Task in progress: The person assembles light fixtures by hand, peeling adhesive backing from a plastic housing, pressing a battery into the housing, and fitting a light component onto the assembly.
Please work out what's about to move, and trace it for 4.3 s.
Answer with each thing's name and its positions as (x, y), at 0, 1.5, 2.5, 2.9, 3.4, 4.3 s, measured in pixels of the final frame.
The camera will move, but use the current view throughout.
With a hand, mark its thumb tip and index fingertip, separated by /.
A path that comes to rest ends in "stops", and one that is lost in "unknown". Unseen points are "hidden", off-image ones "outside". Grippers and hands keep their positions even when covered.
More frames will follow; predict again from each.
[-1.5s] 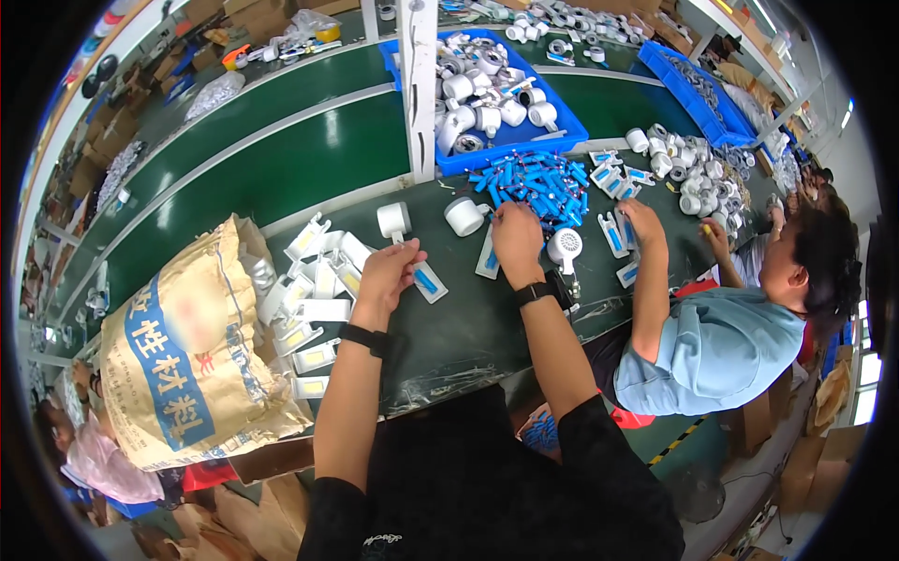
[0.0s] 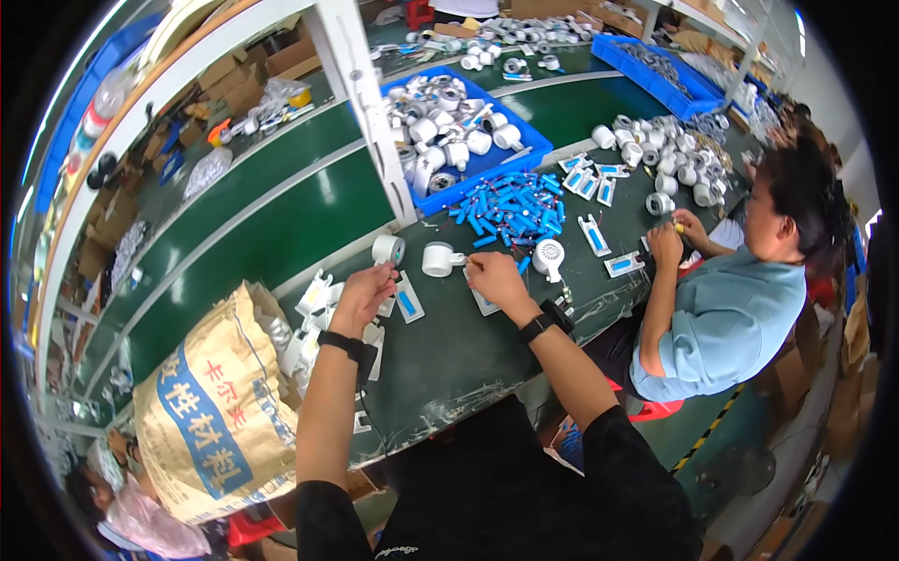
white lamp head with wired housing: (388, 251) (384, 229) (231, 258) stops
white lamp head with wired housing: (440, 259) (414, 243) (331, 214) (245, 270) stops
white lamp head with wired housing: (548, 257) (548, 257) (548, 257) (549, 256) (426, 222) (311, 190)
left hand: (387, 269)/(393, 265) (369, 233)/(374, 238) (338, 234)/(336, 238) (556, 269)/(545, 241) (428, 232)/(409, 209) (305, 199)/(301, 182)
right hand: (471, 264)/(472, 269) (412, 261)/(425, 247) (567, 294)/(583, 282) (561, 298)/(569, 293) (461, 256)/(468, 249) (327, 208)/(329, 206)

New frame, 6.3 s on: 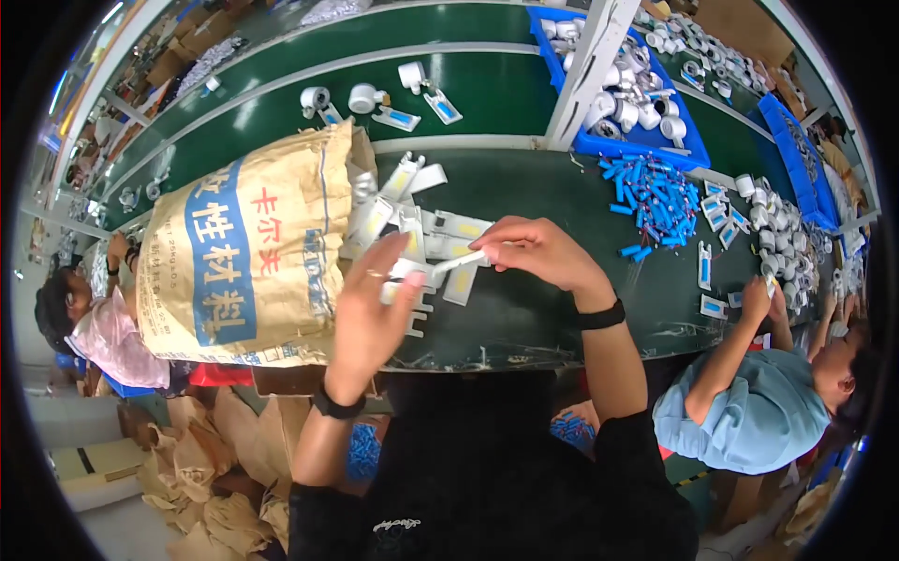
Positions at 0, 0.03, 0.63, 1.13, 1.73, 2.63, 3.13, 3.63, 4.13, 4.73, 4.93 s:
white plastic housing: (458, 261) (462, 273) (521, 309) (507, 315) (469, 334) (367, 416) (505, 325) (540, 293) (523, 276) (534, 280) (640, 275)
blue battery with wire: (642, 254) (642, 254) (642, 254) (642, 254) (642, 254) (642, 254) (632, 261) (667, 260) (541, 285) (539, 283) (646, 279)
yellow adhesive backing strip: hidden hidden (505, 316) (498, 321) (557, 324) hidden hidden hidden hidden hidden hidden
left hand: (414, 272)/(401, 242) (430, 281)/(418, 249) (493, 298)/(505, 274) (489, 306)/(504, 281) (457, 330)/(467, 305) (355, 429)/(367, 379) (479, 326)/(492, 297) (519, 289)/(532, 272) (508, 279)/(517, 254) (524, 295)/(526, 261) (522, 312)/(514, 262)
right hand: (484, 250)/(474, 241) (480, 265)/(471, 256) (534, 336)/(536, 325) (510, 346)/(508, 336) (565, 316)/(569, 314) (497, 352)/(493, 349) (625, 264)/(635, 263) (662, 268)/(663, 252) (543, 295)/(541, 278) (541, 298)/(543, 284) (644, 296)/(646, 289)

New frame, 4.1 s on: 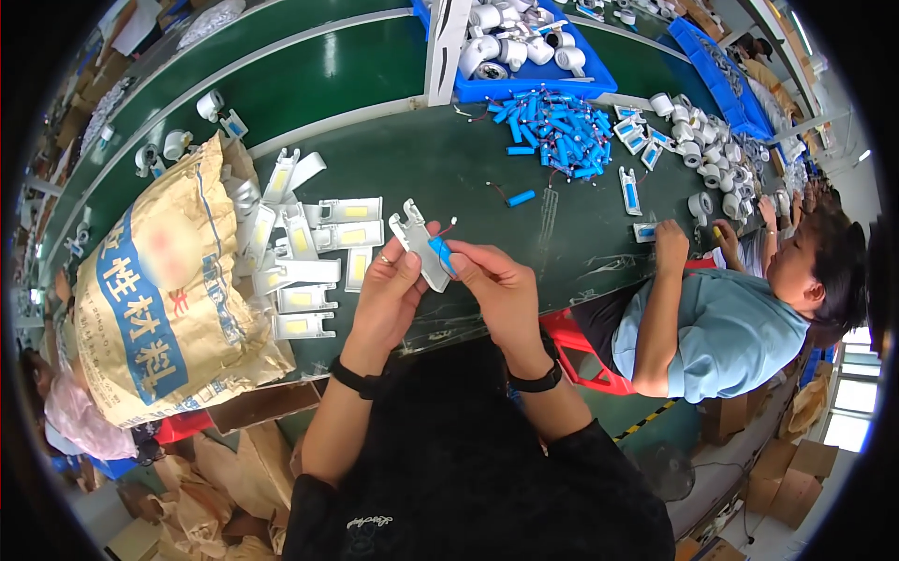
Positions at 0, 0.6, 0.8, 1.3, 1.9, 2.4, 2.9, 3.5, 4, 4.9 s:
white plastic housing: (420, 247) (430, 250) (562, 220) (628, 236) stops
white plastic housing: (308, 271) (308, 271) (308, 271) (337, 268) (381, 264) (412, 285) (416, 296) (427, 305) (416, 278) (405, 262)
blue battery with wire: (441, 252) (436, 252) (570, 223) (631, 239) stops
blue battery with wire: (521, 198) (521, 198) (521, 198) (521, 198) (521, 198) (521, 198) (521, 198) (521, 198) (521, 198) (433, 251)
yellow adhesive backing strip: hidden hidden hidden hidden hidden (410, 288) (415, 298) (475, 280) hidden hidden
left hand: (414, 252)/(422, 222) (436, 265)/(434, 227) (439, 283)/(420, 231) (362, 273)/(343, 260) (393, 282)/(362, 233) (394, 281)/(404, 245) (404, 290)/(416, 259) (416, 300)/(424, 268) (406, 274)/(414, 246) (404, 275)/(381, 231)
right hand: (456, 261)/(451, 243) (456, 265)/(455, 249) (577, 240)/(579, 233) (544, 229)/(542, 216) (410, 279)/(408, 281) (431, 311)/(425, 301) (438, 316)/(433, 307) (488, 281)/(490, 275) (573, 203)/(565, 217) (444, 262)/(448, 249)

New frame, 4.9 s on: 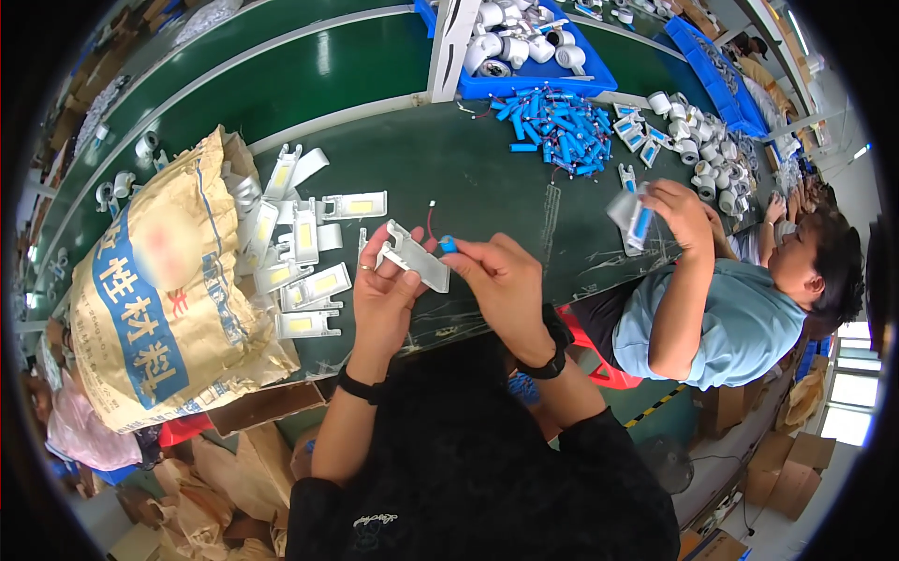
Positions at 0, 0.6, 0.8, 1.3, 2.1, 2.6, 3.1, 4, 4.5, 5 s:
white plastic housing: (416, 257) (413, 259) (416, 263) (411, 266) (656, 192) (654, 201) stops
blue battery with wire: (448, 245) (445, 248) (428, 260) (417, 266) (658, 197) (646, 202) stops
white lamp head with wired housing: (624, 210) (624, 210) (624, 210) (624, 210) (624, 210) (624, 210) (534, 171) (278, 42) (279, 64) (271, 74)
left hand: (414, 270)/(390, 226) (412, 273)/(400, 229) (417, 277)/(409, 233) (414, 284)/(404, 238) (456, 273)/(459, 252) (504, 231)/(481, 208) (518, 179)/(492, 150) (295, 80)/(273, 50) (295, 94)/(275, 75) (286, 101)/(265, 86)
right hand: (454, 257)/(459, 244) (446, 261)/(455, 244) (430, 272)/(438, 256) (429, 277)/(430, 260) (649, 198)/(661, 200) (562, 196)/(585, 194) (542, 203)/(548, 193) (344, 78)/(355, 65) (325, 84)/(326, 80) (318, 87)/(316, 83)

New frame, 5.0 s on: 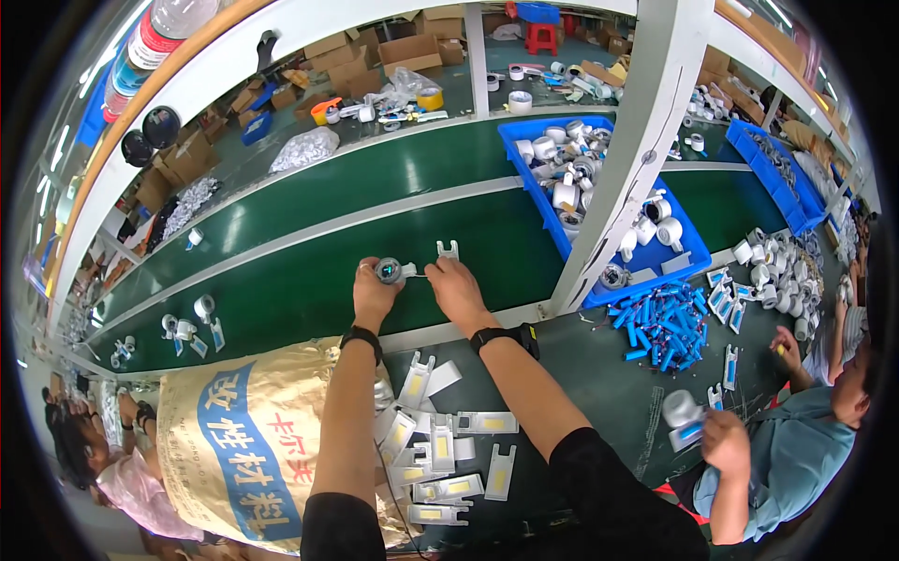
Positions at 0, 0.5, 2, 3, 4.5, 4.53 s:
white plastic housing: hidden hidden (525, 516) (552, 524) (566, 489) (570, 490)
white lamp head with wired housing: (391, 271) (376, 273) (341, 429) stops
yellow adhesive backing strip: hidden hidden (516, 497) (542, 511) hidden hidden
left hand: (400, 284)/(376, 263) (383, 286)/(358, 261) (505, 495)/(498, 446) (533, 511)/(538, 476) (549, 478)/(550, 440) (553, 477)/(555, 439)
right hand: (435, 279)/(434, 277) (427, 280)/(420, 264) (532, 496)/(517, 493) (555, 519)/(554, 518) (647, 417)/(629, 420) (643, 433)/(624, 435)

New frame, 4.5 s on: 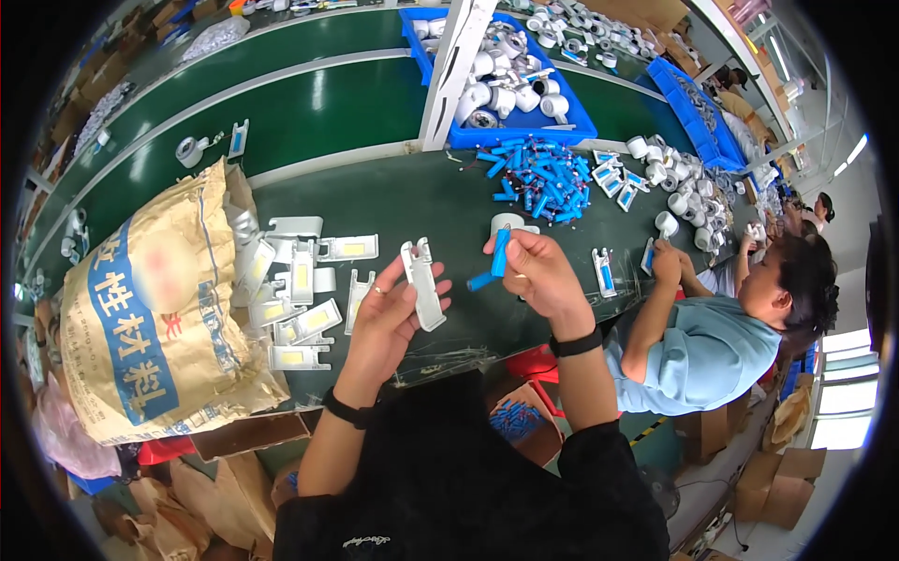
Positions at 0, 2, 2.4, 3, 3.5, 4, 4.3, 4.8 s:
white plastic housing: (423, 285) (425, 300) (511, 276) (617, 215) (623, 223) stops
blue battery with wire: (500, 252) (427, 301) (512, 280) (585, 245) (625, 226) stops
blue battery with wire: (480, 280) (440, 194) (440, 194) (440, 194) (434, 196) (414, 203) stops
white lamp head with wired housing: (507, 227) (507, 227) (507, 227) (507, 227) (507, 227) (537, 232) (494, 238) (453, 217)
white lamp head with wired housing: (667, 224) (667, 224) (667, 224) (667, 224) (667, 224) (667, 224) (555, 243) (558, 242)
left hand: (410, 287)/(414, 251) (409, 276)/(431, 253) (437, 283)/(426, 247) (442, 213)/(433, 194) (430, 203)/(419, 188) (511, 240)/(519, 224) (457, 239)/(474, 241) (465, 252)/(445, 253)
right hand: (509, 241)/(489, 249) (426, 315)/(435, 313) (508, 290)/(518, 295) (621, 219)/(623, 220) (520, 270)/(505, 297) (577, 270)/(583, 267) (539, 267)/(548, 267) (545, 269)/(554, 265)

